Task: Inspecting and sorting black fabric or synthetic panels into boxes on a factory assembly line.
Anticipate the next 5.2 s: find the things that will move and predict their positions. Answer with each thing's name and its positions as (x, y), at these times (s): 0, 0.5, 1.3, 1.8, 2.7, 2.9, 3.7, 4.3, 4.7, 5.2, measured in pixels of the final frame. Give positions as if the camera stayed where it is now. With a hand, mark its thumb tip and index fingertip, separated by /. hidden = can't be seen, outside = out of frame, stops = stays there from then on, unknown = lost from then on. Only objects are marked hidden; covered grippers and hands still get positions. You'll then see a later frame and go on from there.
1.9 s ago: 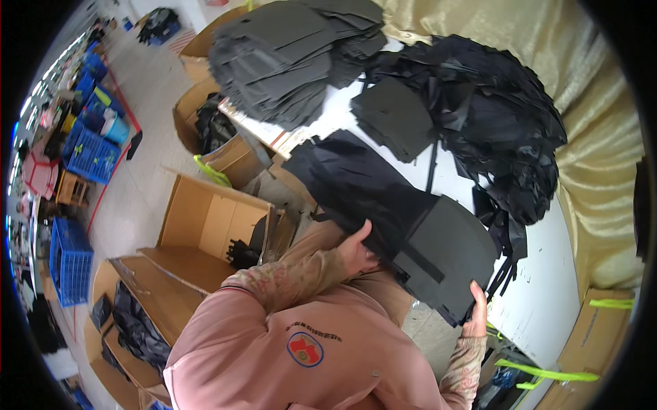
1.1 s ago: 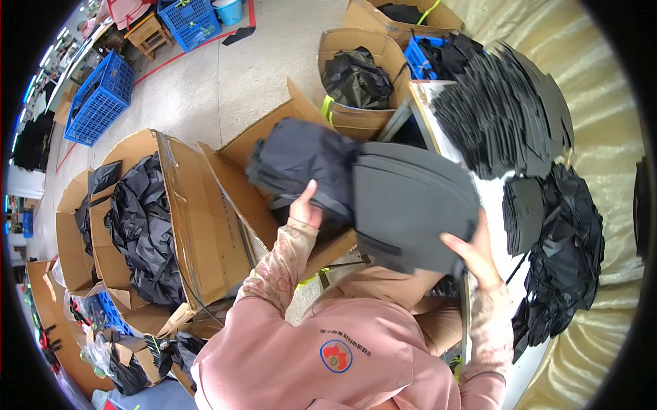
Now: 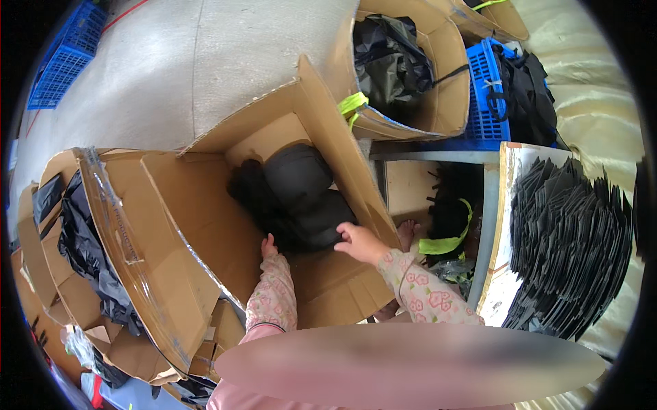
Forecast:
long black fabric panel: hidden hidden (484, 374) (483, 366) (532, 398) (545, 403) hidden (539, 406) (522, 359) (489, 330)
left hand: (269, 231)/(267, 235) (282, 219)/(284, 217) (472, 348)/(472, 346) (478, 360)/(477, 359) (528, 351)/(532, 351) (545, 352)/(549, 351) (553, 333)/(559, 327) (520, 358)/(528, 351) (516, 325)/(524, 328) (475, 304)/(477, 303)
right hand: (336, 250)/(339, 232) (379, 314)/(379, 296) (478, 376)/(481, 377) (490, 362)/(493, 361) outside unknown

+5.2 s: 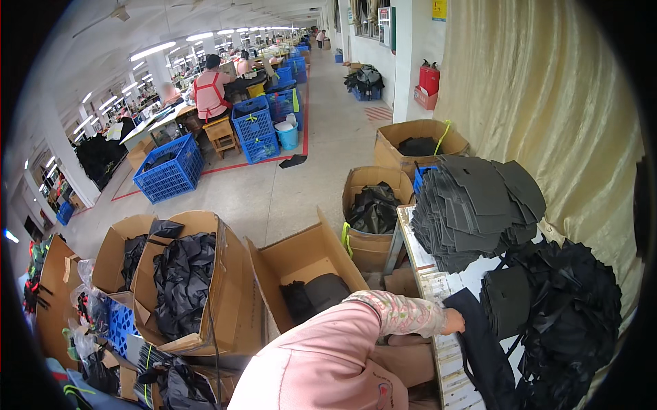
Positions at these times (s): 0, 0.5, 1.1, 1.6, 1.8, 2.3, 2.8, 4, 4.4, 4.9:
long black fabric panel: (486, 354) (469, 361) (477, 372) (491, 371) stops
grey foam panel with strap: (516, 304) (516, 304) (516, 304) (516, 304) (507, 303) (523, 315) (519, 340) (473, 409) (470, 408) (468, 405)
left hand: (451, 330)/(456, 331) (480, 288)/(485, 282) (453, 292)/(460, 297) (495, 311)/(515, 306) (481, 300)/(500, 291) (499, 310)/(512, 305) (492, 336)/(511, 328) (457, 278)/(465, 271) outside (454, 407)/(457, 405)
right hand: (543, 392)/(549, 379) outside outside/(460, 405) (484, 351)/(488, 342) (479, 355)/(484, 346) (499, 344)/(499, 344) (501, 346)/(501, 346) outside outside outside

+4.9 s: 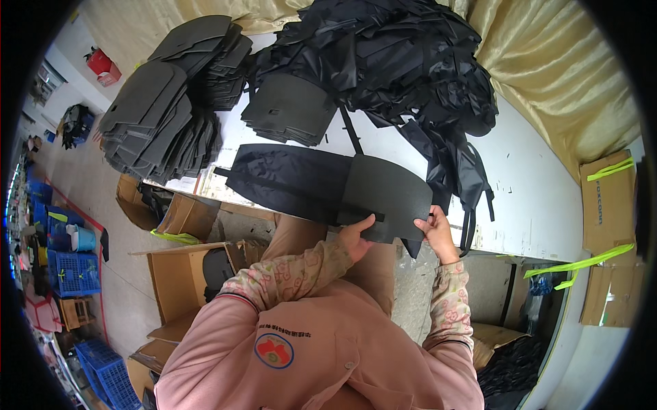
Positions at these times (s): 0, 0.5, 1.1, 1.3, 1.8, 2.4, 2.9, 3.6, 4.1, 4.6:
long black fabric panel: (460, 169) (460, 169) (460, 169) (466, 168) (378, 202) (380, 217) (410, 181) (387, 137) (330, 185) (329, 186)
left hand: (374, 217)/(376, 210) (373, 216)/(379, 212) (366, 253)/(385, 218) unknown
right hand: (417, 222)/(423, 213) (419, 220)/(426, 210) (456, 184)/(472, 177) (479, 155)/(482, 155) (314, 255)/(310, 244) (407, 166)/(401, 164) (428, 110)/(449, 117) (537, 105)/(530, 103) (433, 217)/(432, 214) (367, 250)/(368, 214)

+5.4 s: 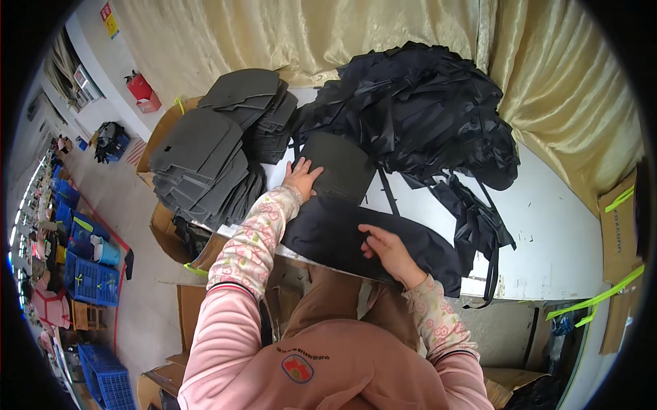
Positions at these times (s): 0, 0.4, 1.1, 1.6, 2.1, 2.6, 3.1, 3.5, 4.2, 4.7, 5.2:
grey foam panel with strap: (337, 164) (344, 163) (341, 163) (339, 163) (380, 173) (421, 210) (411, 234) (434, 260) (421, 260) (419, 260) (427, 256)
left hand: (317, 195)/(321, 169) (322, 186)/(327, 170) (322, 190)/(327, 165) (315, 191)/(316, 168) (341, 203)/(345, 179) (347, 225)/(373, 204) (310, 209)/(307, 190) (253, 211)/(247, 206) (405, 272)/(410, 266) (406, 276)/(412, 272) (403, 313)/(410, 317)
right hand: (372, 241)/(364, 232) (372, 231)/(372, 231) (362, 218)/(363, 218) (356, 235)/(357, 237) (359, 206)/(362, 208) (374, 230)/(378, 210) (428, 251)/(428, 244) (446, 274)/(451, 270) (443, 276)/(446, 270) (442, 273)/(449, 264) (447, 268)/(453, 262)

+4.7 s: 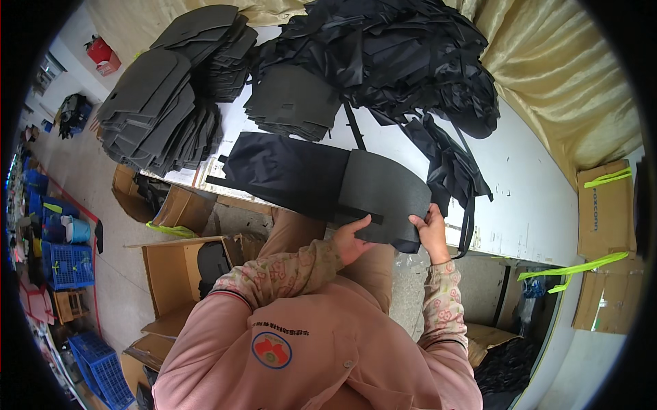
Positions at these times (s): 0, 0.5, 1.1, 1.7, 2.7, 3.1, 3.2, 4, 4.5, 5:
grey foam panel with strap: (385, 197) (394, 192) (410, 209) (410, 209) (410, 209) (410, 209) (410, 209) (410, 209) hidden hidden
long black fabric panel: (459, 169) (459, 169) (460, 169) (495, 87) (318, 101) (358, 148) (362, 115) (431, 71) (349, 182) (333, 183)
left hand: (371, 218)/(378, 214) (370, 259)/(378, 264) (360, 256)/(383, 225) (416, 166)/(401, 115) (339, 118)/(333, 88) (354, 131)/(361, 106) (334, 110)/(330, 95) (267, 130)/(265, 118) (240, 184)/(248, 174) (234, 176)/(233, 168)
right hand: (411, 217)/(419, 208) (416, 212)/(423, 206) (474, 183)/(477, 177) (497, 60)/(490, 60) (367, 119)/(348, 50) (389, 64)/(386, 56) (432, 12)/(429, 11) (511, 95)/(491, 104) (419, 230)/(424, 238) (364, 253)/(366, 218)

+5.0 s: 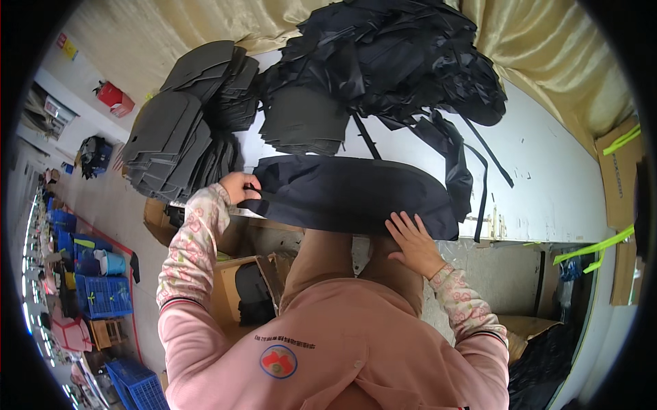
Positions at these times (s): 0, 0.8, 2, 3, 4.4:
grey foam panel with strap: (305, 118) (309, 118) (358, 145) (406, 202) (408, 204)
left hand: (261, 199)/(258, 193) (298, 155)/(301, 131) (298, 178)/(311, 141) (380, 226)/(393, 229) (388, 256)/(403, 220)
right hand: (392, 258)/(390, 223) (346, 184)/(341, 183) (402, 170)/(391, 160) (441, 218)/(440, 214) (464, 187)/(472, 190)

